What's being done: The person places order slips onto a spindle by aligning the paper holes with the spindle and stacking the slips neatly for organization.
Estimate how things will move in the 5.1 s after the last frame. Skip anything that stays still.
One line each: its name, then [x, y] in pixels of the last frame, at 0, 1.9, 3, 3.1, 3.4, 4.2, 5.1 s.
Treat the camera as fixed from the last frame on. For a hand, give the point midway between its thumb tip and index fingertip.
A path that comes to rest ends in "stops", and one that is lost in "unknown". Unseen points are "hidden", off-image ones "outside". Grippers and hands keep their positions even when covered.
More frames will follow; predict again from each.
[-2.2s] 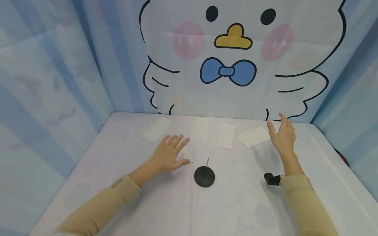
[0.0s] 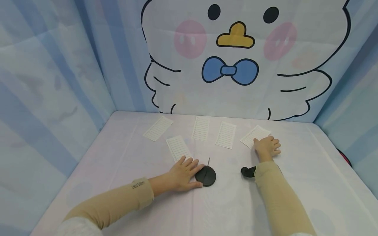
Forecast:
white lined order slip: [255, 137] [259, 124] [243, 127] [241, 129] [235, 138] [225, 164] [225, 172]
right hand: [264, 139] [268, 124] [250, 128] [249, 130] [243, 138] [232, 161] [231, 168]

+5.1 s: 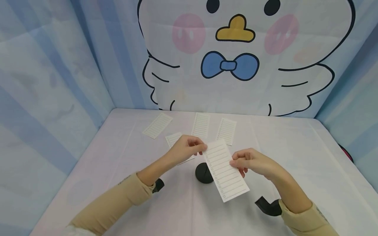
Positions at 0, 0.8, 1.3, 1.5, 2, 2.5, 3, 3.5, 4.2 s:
white lined order slip: [225, 170] [225, 171] [224, 173] [223, 175] [221, 182] [219, 184] stops
left hand: [207, 149] [207, 152] [208, 154] [206, 157] [204, 167] stops
right hand: [231, 165] [231, 166] [229, 169] [228, 171] [227, 179] [227, 181] [226, 181] [226, 167] [234, 128]

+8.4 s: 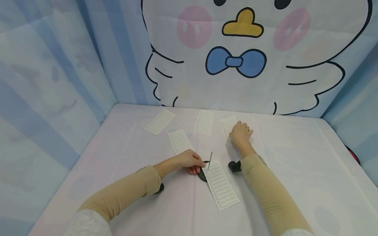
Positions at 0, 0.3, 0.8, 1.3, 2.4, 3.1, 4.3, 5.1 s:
white lined order slip: [220, 185] [220, 185] [220, 185] [221, 185] [219, 193] stops
white lined order slip: [229, 130] [228, 130] [230, 130] [234, 123] [233, 142] [228, 160] [229, 171] [227, 168]
left hand: [205, 167] [205, 167] [205, 167] [205, 167] [206, 141] [210, 141] [211, 151] [211, 149]
right hand: [236, 128] [237, 126] [238, 125] [242, 119] [237, 136] [231, 153] [233, 164] [231, 162]

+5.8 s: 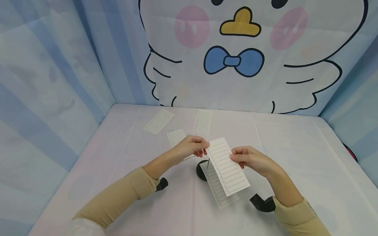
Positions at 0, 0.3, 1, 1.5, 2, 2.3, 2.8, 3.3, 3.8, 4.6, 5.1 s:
white lined order slip: [227, 167] [226, 168] [223, 179] [220, 181] stops
left hand: [210, 147] [211, 148] [206, 164] [205, 166] stops
right hand: [229, 159] [228, 161] [228, 173] [227, 175] [226, 175] [226, 175] [223, 150] [215, 125] [208, 121] stops

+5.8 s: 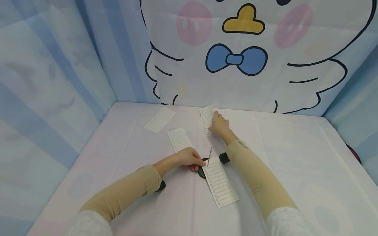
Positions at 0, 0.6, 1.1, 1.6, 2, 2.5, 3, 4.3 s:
white lined order slip: [208, 121] [208, 121] [210, 119] [220, 114] [229, 112] [243, 115] [237, 130] [231, 159]
left hand: [204, 166] [204, 166] [205, 166] [205, 166] [205, 165] [204, 165] [203, 154] [213, 138]
right hand: [213, 121] [216, 118] [219, 115] [228, 111] [239, 110] [254, 113] [245, 126] [238, 153]

